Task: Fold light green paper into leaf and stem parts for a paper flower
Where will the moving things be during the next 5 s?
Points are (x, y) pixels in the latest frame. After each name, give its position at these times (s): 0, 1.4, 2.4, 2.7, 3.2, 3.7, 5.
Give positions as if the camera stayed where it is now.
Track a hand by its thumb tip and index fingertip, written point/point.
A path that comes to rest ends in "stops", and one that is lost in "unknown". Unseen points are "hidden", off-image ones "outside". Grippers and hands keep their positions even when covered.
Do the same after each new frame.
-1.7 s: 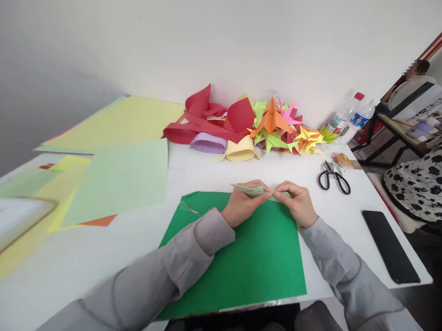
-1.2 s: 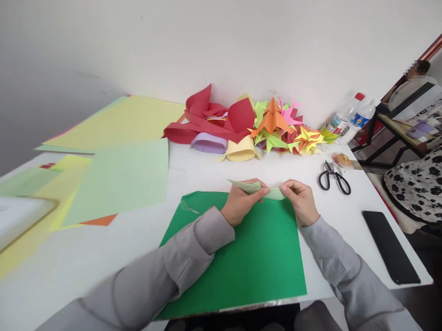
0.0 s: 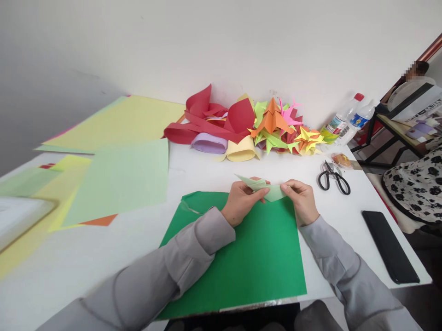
folded light green paper: (267, 189) (271, 194) (273, 211) (273, 217) (273, 217) (273, 218) (277, 200)
left hand: (273, 189)/(269, 189) (270, 187)/(262, 197) (271, 188)/(266, 194) (270, 184)/(268, 193) (265, 179)/(267, 187) (263, 177)/(265, 186) (279, 197)/(272, 199)
right hand: (281, 185)/(281, 190) (274, 192)/(275, 194) (269, 200)/(277, 209) (266, 204)/(279, 214) (266, 204)/(279, 212) (266, 205)/(279, 213) (277, 189)/(284, 201)

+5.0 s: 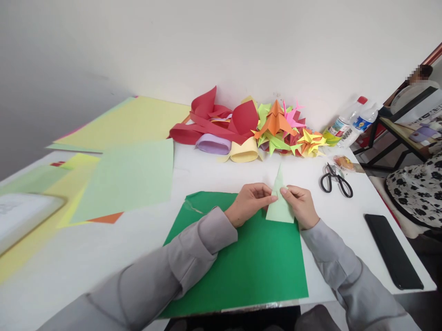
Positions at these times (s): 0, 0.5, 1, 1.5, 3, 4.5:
folded light green paper: (279, 201) (282, 197) (276, 195) (271, 191) (279, 203) (276, 201)
left hand: (282, 198)/(274, 200) (286, 208)/(273, 211) (277, 193)/(275, 189) (278, 196)/(276, 191) (280, 197)/(275, 197) (276, 195)/(272, 197)
right hand: (280, 190)/(286, 202) (285, 185)/(291, 199) (278, 193)/(280, 185) (281, 193)/(282, 195) (279, 195)/(279, 197) (279, 198)/(282, 205)

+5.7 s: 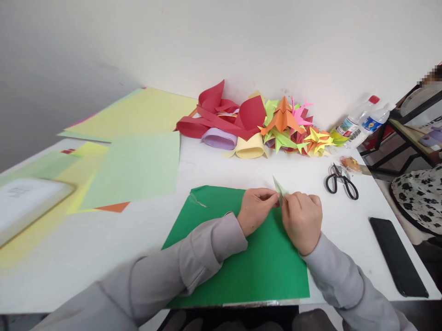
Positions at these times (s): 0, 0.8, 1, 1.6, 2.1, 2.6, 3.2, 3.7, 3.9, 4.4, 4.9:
left hand: (281, 195)/(281, 202) (285, 188)/(282, 195) (285, 188)/(280, 196) (274, 181)/(270, 192) (272, 194)/(273, 197) (273, 194)/(268, 199) (275, 195)/(267, 199) (277, 200)/(268, 203) (273, 199)/(265, 201) (273, 201)/(263, 203) (272, 203)/(263, 206)
right hand: (285, 198)/(285, 207) (288, 198)/(286, 196) (287, 198)/(285, 199) (294, 189)/(289, 192) (282, 195)/(281, 197) (281, 196)/(284, 205) (282, 194)/(283, 202) (279, 200)/(282, 209) (279, 201)/(281, 210) (280, 200)/(282, 208) (276, 200)/(278, 204)

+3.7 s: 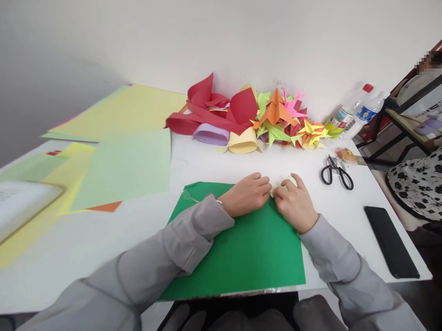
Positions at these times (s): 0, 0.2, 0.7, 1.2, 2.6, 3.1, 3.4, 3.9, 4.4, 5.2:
left hand: (272, 194)/(263, 196) (268, 193)/(261, 195) (268, 195)/(259, 197) (267, 196)/(258, 200) (254, 192)/(251, 196) (253, 194)/(249, 198) (254, 193)/(248, 198) (250, 191)/(251, 194) (254, 193)/(246, 197) (256, 195)/(256, 191)
right hand: (274, 194)/(277, 202) (274, 194)/(277, 203) (275, 194)/(277, 201) (271, 193)/(274, 197) (272, 193)/(271, 195) stops

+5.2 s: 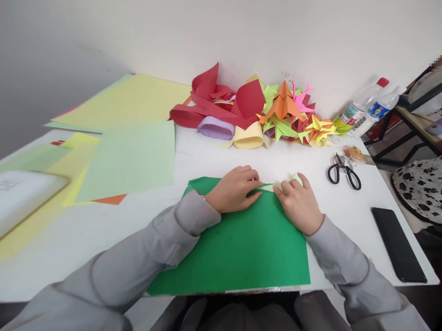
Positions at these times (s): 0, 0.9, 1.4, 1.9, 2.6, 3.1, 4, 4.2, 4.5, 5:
folded light green paper: (275, 186) (281, 189) (281, 189) (284, 186) (284, 186) (288, 187) (292, 186) (287, 185) (291, 185) (295, 186)
left hand: (261, 192)/(261, 188) (271, 198)/(268, 199) (272, 198)/(268, 200) (273, 198)/(267, 202) (273, 201)/(268, 200) (272, 203)/(269, 204) (275, 203)/(270, 204) (275, 203)/(271, 204) (275, 203)/(274, 206) unknown
right hand: (279, 192)/(276, 190) (288, 193)/(279, 192) (289, 194)/(281, 193) (287, 190)/(286, 193) (289, 190)/(284, 192) (298, 198)/(288, 185) (302, 185)/(293, 177) (287, 195)/(285, 189) (297, 188)/(296, 196) (302, 178)/(301, 172)

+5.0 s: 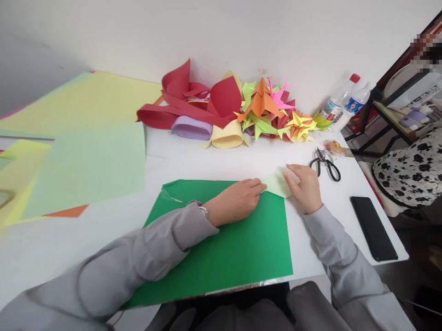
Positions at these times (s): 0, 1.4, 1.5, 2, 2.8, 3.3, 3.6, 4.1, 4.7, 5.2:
folded light green paper: (278, 183) (260, 179) (259, 181) (255, 198) (252, 214) (250, 215) (250, 216) (249, 216) (255, 219) (255, 217)
right hand: (284, 174)/(284, 168) (265, 183)/(263, 176) (265, 181)/(264, 181) (249, 184)/(258, 192) (244, 194)/(257, 203) (241, 195)/(254, 204) (241, 196)/(251, 204) (241, 196)/(258, 204) (243, 198)/(250, 205) (242, 202)/(244, 199)

